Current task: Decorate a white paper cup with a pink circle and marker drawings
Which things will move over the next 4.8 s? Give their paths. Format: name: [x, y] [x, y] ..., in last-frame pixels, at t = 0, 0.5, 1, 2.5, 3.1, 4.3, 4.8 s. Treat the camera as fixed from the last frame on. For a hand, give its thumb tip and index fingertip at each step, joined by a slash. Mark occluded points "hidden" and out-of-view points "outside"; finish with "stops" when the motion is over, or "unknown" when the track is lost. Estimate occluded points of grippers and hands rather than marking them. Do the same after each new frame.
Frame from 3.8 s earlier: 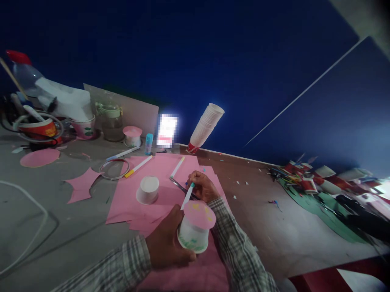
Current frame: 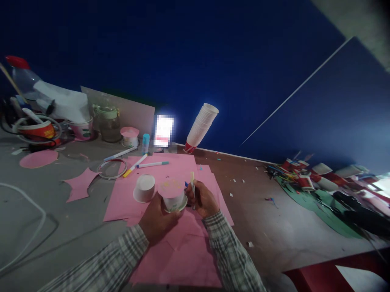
white marker with light green end: [193, 190] [193, 192] [192, 193] [199, 186] [211, 209] [175, 237] hidden
pale yellow-green marker cap: [193, 177] [192, 178] [191, 180] [197, 176] [211, 198] [162, 211] [160, 208]
right hand: [191, 179]/[189, 190] [184, 190]/[182, 187] [185, 191]/[180, 190] [191, 188]/[191, 180] [211, 205]/[199, 215] unknown

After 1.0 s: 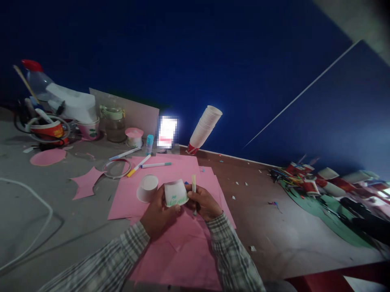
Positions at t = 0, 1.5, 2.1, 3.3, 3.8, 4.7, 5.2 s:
white marker with light green end: [194, 194] [201, 187] [214, 211] [178, 237] hidden hidden [225, 184]
pale yellow-green marker cap: [194, 181] [199, 178] [214, 199] [165, 211] [163, 208] [148, 193] hidden
left hand: [181, 205]/[176, 188] [170, 203]/[167, 183] [181, 216]/[184, 224] [170, 207]/[170, 228] [168, 209]/[168, 229] [149, 182]/[149, 202] [174, 204]/[173, 209]
right hand: [187, 192]/[182, 191] [193, 189]/[193, 182] [213, 206]/[201, 216] unknown

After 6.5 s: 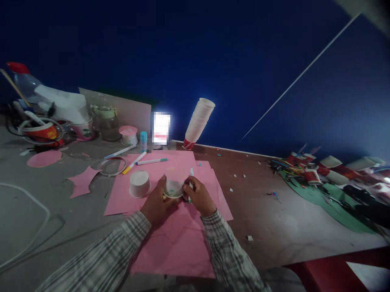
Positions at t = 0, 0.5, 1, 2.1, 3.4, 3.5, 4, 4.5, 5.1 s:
white marker with light green end: [191, 180] [220, 188] [195, 202] [192, 199] [192, 199] [192, 199] [191, 201] [190, 200] [193, 198]
left hand: [181, 197]/[173, 178] [178, 191]/[171, 178] stops
right hand: [182, 186]/[182, 181] [213, 185]/[209, 177] [185, 193]/[179, 186] [180, 191]/[179, 185] [181, 190]/[179, 185] [181, 191]/[179, 185] [181, 191]/[178, 186] [182, 191]/[178, 186] [183, 188]/[181, 184]

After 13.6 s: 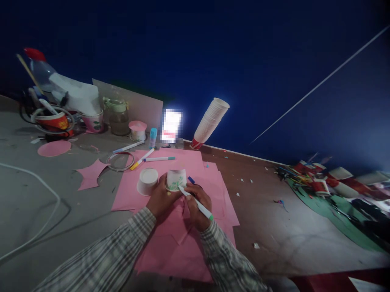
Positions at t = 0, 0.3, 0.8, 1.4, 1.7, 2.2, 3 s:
white marker with light green end: [197, 203] [197, 203] [198, 203] [211, 193] [211, 189] [206, 191] [204, 193]
right hand: [187, 195]/[183, 190] [188, 195]/[183, 190] [189, 195]/[184, 189] [206, 183]/[205, 173] [204, 182]/[207, 173] [197, 184]/[200, 174] [196, 186]/[200, 175]

